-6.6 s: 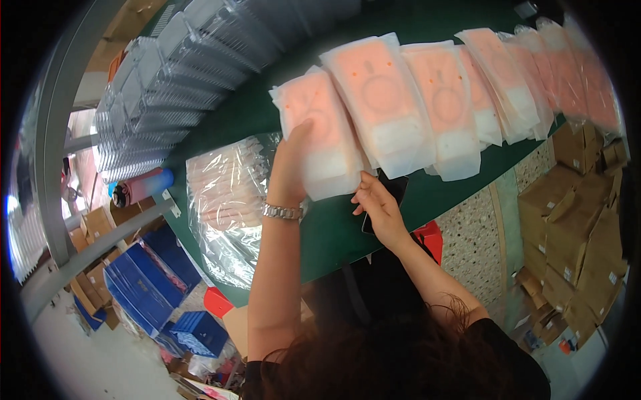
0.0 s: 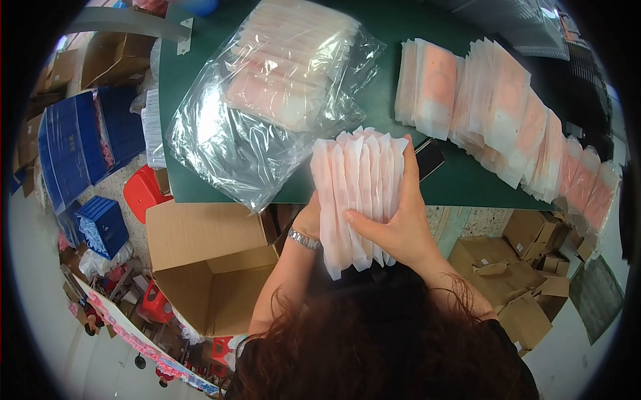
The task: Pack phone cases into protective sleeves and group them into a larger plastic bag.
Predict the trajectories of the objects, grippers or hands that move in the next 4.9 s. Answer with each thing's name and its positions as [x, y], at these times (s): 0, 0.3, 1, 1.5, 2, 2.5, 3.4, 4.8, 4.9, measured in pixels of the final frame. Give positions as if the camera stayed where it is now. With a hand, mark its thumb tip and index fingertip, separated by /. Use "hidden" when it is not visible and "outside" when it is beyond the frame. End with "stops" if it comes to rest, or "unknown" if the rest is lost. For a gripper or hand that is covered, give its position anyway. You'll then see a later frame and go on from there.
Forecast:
stack of sleeved orange phone cases: [359, 198] [359, 184] [397, 180] [355, 132] [302, 94] [252, 94] [228, 122] hidden hidden
clear plastic bag of phone cases: [295, 68] [295, 68] [293, 69] [298, 54] [278, 41] [260, 51] [236, 71] [274, 69] [279, 40]
right hand: [349, 217]/[408, 140] [355, 216]/[403, 147] [400, 191]/[405, 154] [375, 169]/[379, 88] [326, 123]/[306, 66] [267, 116]/[273, 66] [253, 147]/[251, 131] [383, 10]/[406, 33] outside/[413, 20]

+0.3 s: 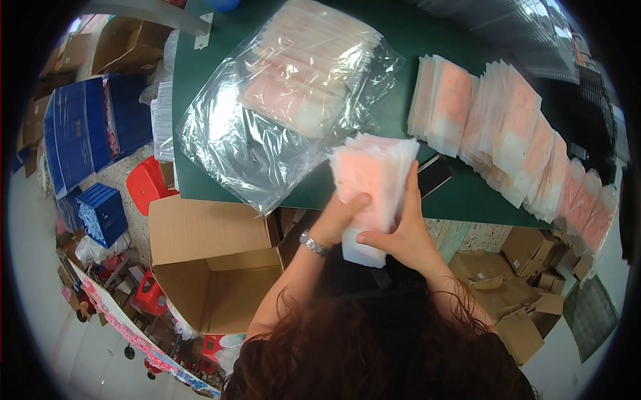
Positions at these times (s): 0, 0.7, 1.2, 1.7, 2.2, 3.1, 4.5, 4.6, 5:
stack of sleeved orange phone cases: [371, 195] [406, 193] [371, 144] [320, 101] [268, 95] [240, 121] hidden hidden hidden
clear plastic bag of phone cases: [312, 72] [311, 74] [317, 59] [300, 45] [279, 53] [253, 71] [298, 74] [305, 45] [309, 23]
right hand: [364, 227]/[415, 162] [408, 204]/[415, 168] [388, 182]/[397, 102] [341, 131]/[326, 72] [282, 119]/[292, 69] [264, 149]/[263, 132] [408, 25]/[429, 50] [421, 14]/[437, 38] [389, 62]/[395, 78]

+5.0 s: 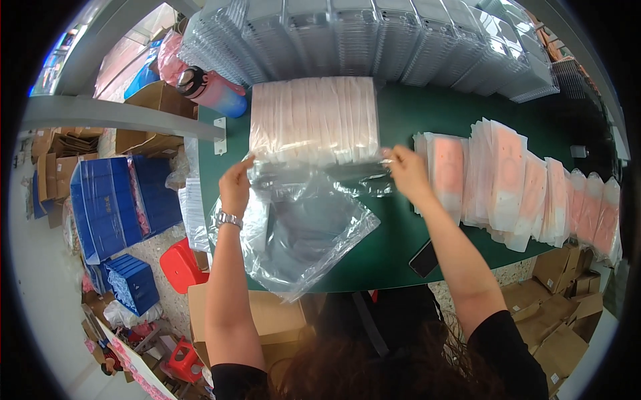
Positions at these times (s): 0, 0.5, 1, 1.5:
clear plastic bag of phone cases: [314, 130] [316, 121] [325, 114] [325, 114]
left hand: [241, 168]/[247, 151] [263, 180]/[259, 154] [440, 171]/[437, 158] [491, 137]/[483, 135]
right hand: [389, 151]/[397, 164] [359, 159]/[358, 162] [462, 250]/[454, 246] [481, 232]/[471, 216]

